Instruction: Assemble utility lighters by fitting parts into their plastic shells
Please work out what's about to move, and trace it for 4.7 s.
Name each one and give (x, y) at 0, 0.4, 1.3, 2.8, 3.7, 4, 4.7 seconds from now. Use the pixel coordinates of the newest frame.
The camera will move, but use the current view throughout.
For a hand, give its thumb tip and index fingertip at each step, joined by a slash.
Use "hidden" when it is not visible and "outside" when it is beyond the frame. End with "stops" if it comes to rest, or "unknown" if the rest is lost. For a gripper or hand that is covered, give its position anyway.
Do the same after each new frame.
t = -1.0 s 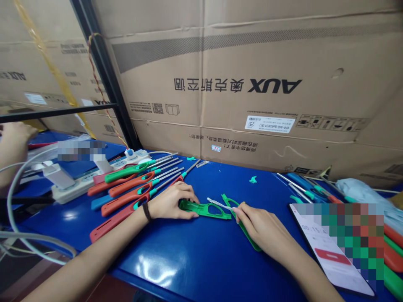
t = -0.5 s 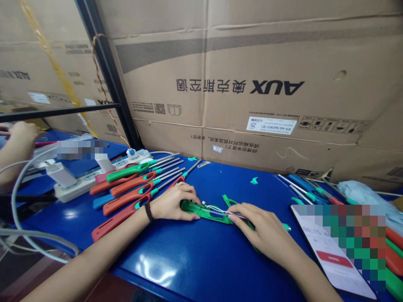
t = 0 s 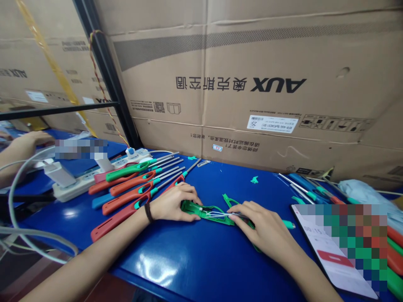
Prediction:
left hand: (200, 220)/(202, 209) (200, 221)/(202, 208) (202, 221)/(207, 202) (201, 223)/(211, 204) (201, 222)/(211, 205) stops

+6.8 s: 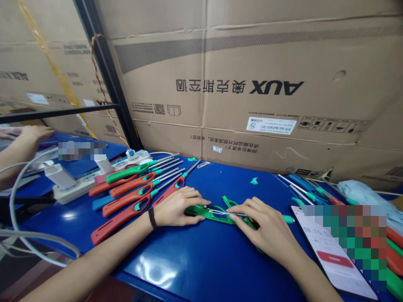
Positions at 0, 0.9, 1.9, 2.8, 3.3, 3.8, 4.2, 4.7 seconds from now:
left hand: (204, 220)/(212, 205) (205, 216)/(213, 206) (205, 218)/(213, 209) (205, 217)/(213, 206) (206, 217)/(213, 207) (205, 208)/(211, 207) (203, 213)/(212, 211) (204, 218)/(212, 211)

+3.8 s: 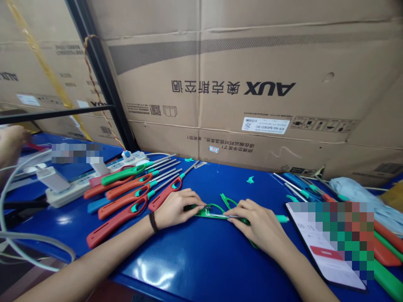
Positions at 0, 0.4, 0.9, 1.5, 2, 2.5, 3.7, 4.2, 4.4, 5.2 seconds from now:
green lighter shell half (base): (207, 211) (207, 213) (206, 213) (206, 216) (207, 219) (208, 219) stops
left hand: (202, 208)/(208, 207) (200, 213)/(209, 211) (201, 218)/(209, 211) (205, 225)/(211, 215) (204, 225)/(212, 216) (207, 225)/(214, 224) (207, 226)/(218, 225) stops
right hand: (233, 218)/(226, 216) (232, 217)/(225, 215) (230, 217)/(226, 216) (229, 219)/(227, 221) (228, 221)/(226, 225) (227, 223)/(223, 226) (230, 229)/(223, 228) (236, 225)/(234, 229) (232, 226)/(233, 229) (234, 215)/(235, 222)

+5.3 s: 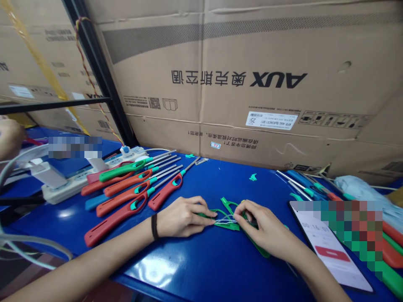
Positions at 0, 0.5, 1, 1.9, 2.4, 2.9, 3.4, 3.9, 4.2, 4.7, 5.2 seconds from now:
green lighter shell half (cover): (247, 228) (246, 222) (243, 219) stops
left hand: (208, 227)/(217, 225) (209, 225)/(218, 225) (210, 223)/(219, 219) (210, 224)/(220, 221) (211, 225)/(220, 222) (210, 226)/(213, 227) (211, 226)/(213, 228) (210, 225)/(213, 228) (210, 226)/(213, 228) (212, 224)/(214, 220) (207, 160)/(204, 158)
right hand: (238, 214)/(238, 221) (231, 213)/(235, 221) (228, 245)/(224, 225) (225, 221)/(223, 224) (224, 220)/(223, 224) (232, 223)/(228, 226) (233, 224)/(229, 226) (232, 224)/(229, 228) (231, 227)/(225, 230) (228, 223)/(219, 220) (224, 222)/(218, 222)

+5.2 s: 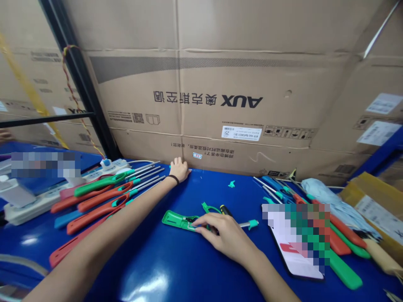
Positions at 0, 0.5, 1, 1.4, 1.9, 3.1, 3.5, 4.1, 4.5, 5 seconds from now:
small flat metal lever: (186, 170) (189, 207) (184, 213) (184, 213) (184, 214) (184, 214) (185, 217) (187, 220) (183, 216) (180, 220)
left hand: (190, 170)/(187, 169) (189, 209)/(193, 205) (187, 218)/(194, 213) (188, 219)/(194, 213) (189, 220)/(194, 213) (189, 220)/(194, 214) (190, 222)/(195, 216) (190, 225)/(196, 219) (189, 223)/(195, 217) (184, 228)/(189, 219)
right hand: (198, 228)/(192, 228) (198, 224)/(195, 223) (201, 220)/(200, 223) (202, 220)/(200, 223) (203, 221)/(201, 225) (203, 222)/(201, 225) (202, 225)/(199, 227) (203, 224)/(198, 227) (201, 222)/(198, 220) (204, 221)/(203, 225)

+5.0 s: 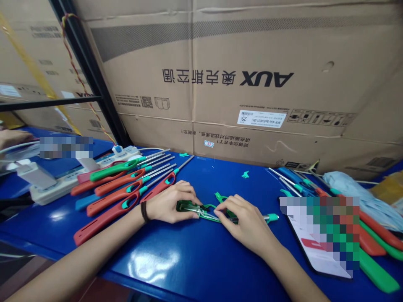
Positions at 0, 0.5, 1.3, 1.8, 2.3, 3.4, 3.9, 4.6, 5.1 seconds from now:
green lighter shell half (base): (203, 212) (202, 211) (205, 216) (207, 218) (209, 220) (207, 217) (208, 220) (203, 212) (199, 210)
metal lighter nozzle with teal tip and wires: (253, 219) (251, 219) (253, 218) (254, 218) (250, 219) (255, 218) (253, 219) (250, 217) (246, 207)
green lighter shell half (cover): (234, 216) (234, 216) (234, 216) (234, 216) (234, 216) (234, 216) (234, 216) (234, 216) (241, 213)
small flat metal lever: (196, 210) (192, 208) (199, 214) (201, 217) (199, 218) (200, 216) (201, 218) (196, 211) (191, 208)
left hand: (198, 217)/(203, 209) (187, 217)/(194, 202) (193, 220)/(200, 211) (198, 216)/(201, 210) (197, 208)/(203, 208) (204, 221)/(207, 213) (202, 219)/(203, 213) (194, 212)/(196, 206) (191, 210)/(192, 204)
right hand: (220, 211)/(218, 215) (213, 218)/(212, 216) (214, 217)/(215, 221) (214, 219)/(212, 222) (245, 193)/(238, 191) (216, 221)/(215, 226) (225, 205)/(223, 208) (257, 227)/(248, 201) (265, 218)/(260, 200)

